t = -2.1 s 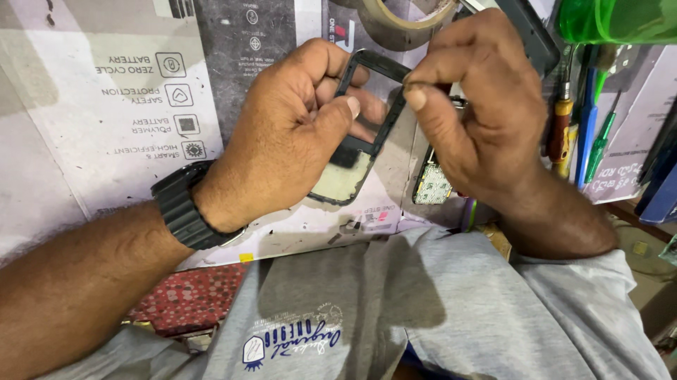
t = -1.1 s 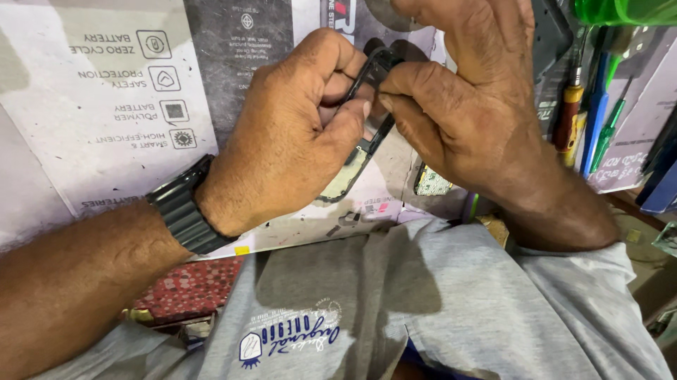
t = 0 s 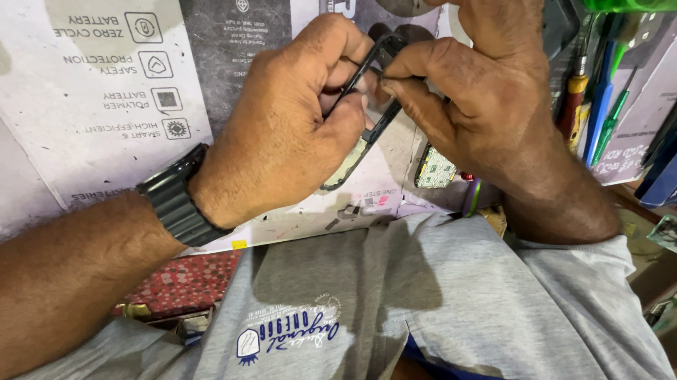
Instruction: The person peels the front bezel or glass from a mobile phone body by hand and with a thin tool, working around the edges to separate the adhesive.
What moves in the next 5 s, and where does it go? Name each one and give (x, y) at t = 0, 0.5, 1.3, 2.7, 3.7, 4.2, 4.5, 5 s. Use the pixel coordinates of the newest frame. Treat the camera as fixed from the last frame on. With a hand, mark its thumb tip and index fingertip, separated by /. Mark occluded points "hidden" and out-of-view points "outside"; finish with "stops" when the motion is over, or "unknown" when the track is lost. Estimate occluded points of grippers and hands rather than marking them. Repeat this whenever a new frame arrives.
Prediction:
black phone front housing with clear window: (366, 114) (366, 115) (374, 97) (370, 106) (369, 111) (373, 119) (367, 128) (380, 138)
left hand: (358, 95)/(367, 73) (354, 94)/(366, 68) (354, 77)/(367, 41) (364, 83)/(348, 73) (361, 98)/(359, 56) (358, 106)/(361, 63) (359, 106)/(367, 42) (370, 112)/(380, 65)
right hand: (399, 98)/(410, 74) (401, 82)/(405, 63) (401, 110)/(395, 67) (395, 104)/(388, 65) (393, 80)/(402, 66) (400, 113)/(421, 90) (406, 88)/(436, 49) (403, 105)/(398, 52)

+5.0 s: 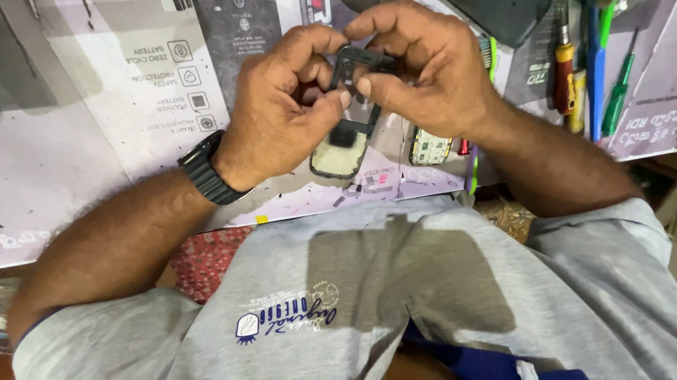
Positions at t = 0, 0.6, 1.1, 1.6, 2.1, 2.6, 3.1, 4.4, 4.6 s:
black phone front housing with clear window: (352, 113) (357, 106) (356, 98) (355, 103) stops
left hand: (343, 91)/(343, 47) (346, 75)/(341, 65) (349, 66)/(340, 69) (338, 74)/(337, 73) (341, 73)/(340, 66) (339, 76)/(338, 72) stops
right hand: (369, 81)/(357, 34) (370, 71)/(358, 43) (368, 72)/(357, 51) (375, 66)/(362, 56) stops

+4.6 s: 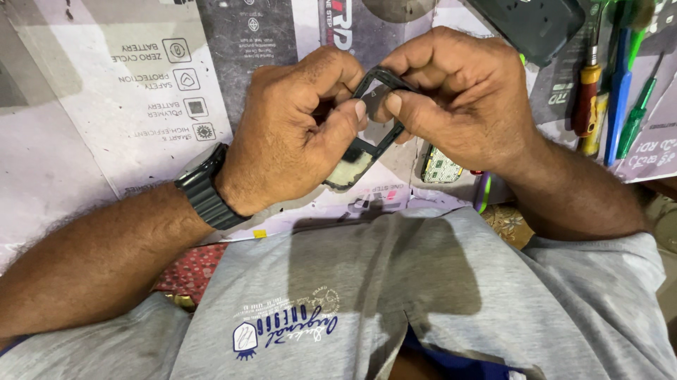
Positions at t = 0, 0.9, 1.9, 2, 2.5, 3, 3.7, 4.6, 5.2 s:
left hand: (358, 102)/(358, 98) (360, 102)/(359, 95) (360, 102)/(359, 97) (359, 102)/(356, 97) (359, 100)/(358, 99) (363, 101)/(356, 99) (362, 104)/(356, 102) (362, 108)/(350, 96) (359, 105)/(345, 95)
right hand: (397, 89)/(385, 76) (397, 88)/(385, 74) (393, 88)/(383, 78) (393, 87)/(385, 79) (390, 87)/(387, 77) (381, 91)/(382, 80) (382, 81)/(382, 85) (381, 78)/(382, 86) (379, 76)/(379, 83)

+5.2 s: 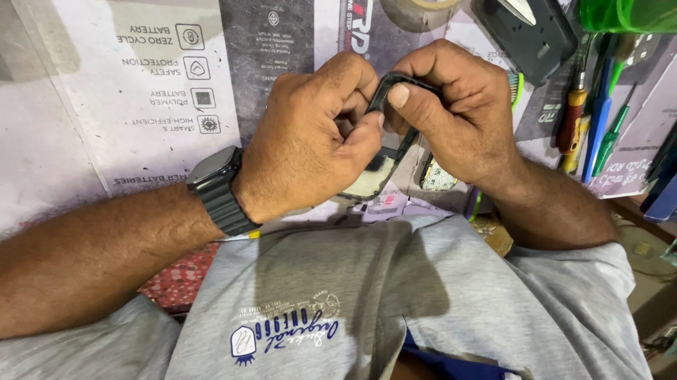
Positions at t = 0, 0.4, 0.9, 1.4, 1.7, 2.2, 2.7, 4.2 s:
black phone front housing with clear window: (387, 137) (386, 138) (387, 138) (386, 138) (388, 138) (383, 142) (377, 143) (374, 145)
left hand: (379, 114)/(368, 104) (377, 114)/(366, 104) (378, 115)/(367, 105) (378, 117)/(368, 109) (378, 116)/(369, 106) (376, 117)/(369, 105) (376, 108)/(383, 105) (372, 110)/(365, 113)
right hand: (400, 88)/(397, 95) (402, 91)/(395, 96) (403, 94)/(393, 94) (405, 93)/(394, 96) (406, 88)/(399, 98) (410, 91)/(407, 77) (404, 106)/(402, 85) (394, 112)/(393, 87)

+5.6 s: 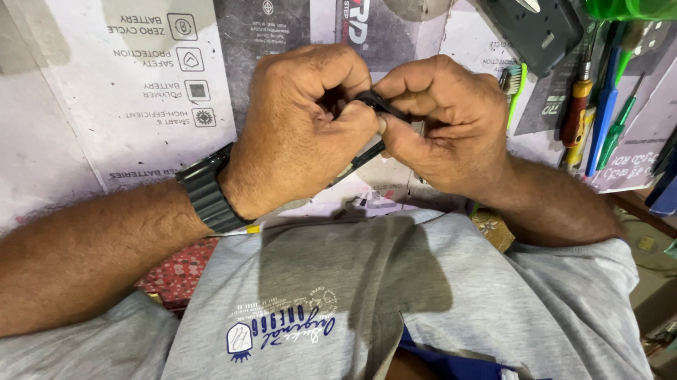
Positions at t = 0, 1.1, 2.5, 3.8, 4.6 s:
left hand: (360, 105)/(344, 114) (373, 101)/(375, 100) (367, 103)/(364, 108) (367, 102)/(362, 110) (365, 104)/(355, 115)
right hand: (382, 115)/(385, 86) (398, 95)/(399, 71) (386, 108)/(391, 83) stops

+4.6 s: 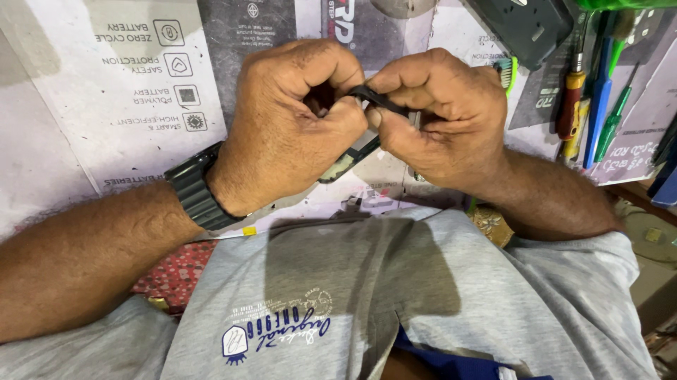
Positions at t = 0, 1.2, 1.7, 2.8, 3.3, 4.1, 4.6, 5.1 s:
left hand: (354, 98)/(344, 109) (362, 97)/(369, 94) (349, 99)/(365, 93) (357, 93)/(359, 95) (355, 93)/(345, 105) (341, 90)/(361, 91) (342, 94)/(360, 92) (357, 92)/(365, 92)
right hand: (375, 106)/(378, 80) (384, 88)/(386, 76) (386, 94)/(386, 72) (380, 101)/(384, 88) (380, 100)/(388, 95) (386, 92)/(389, 88) stops

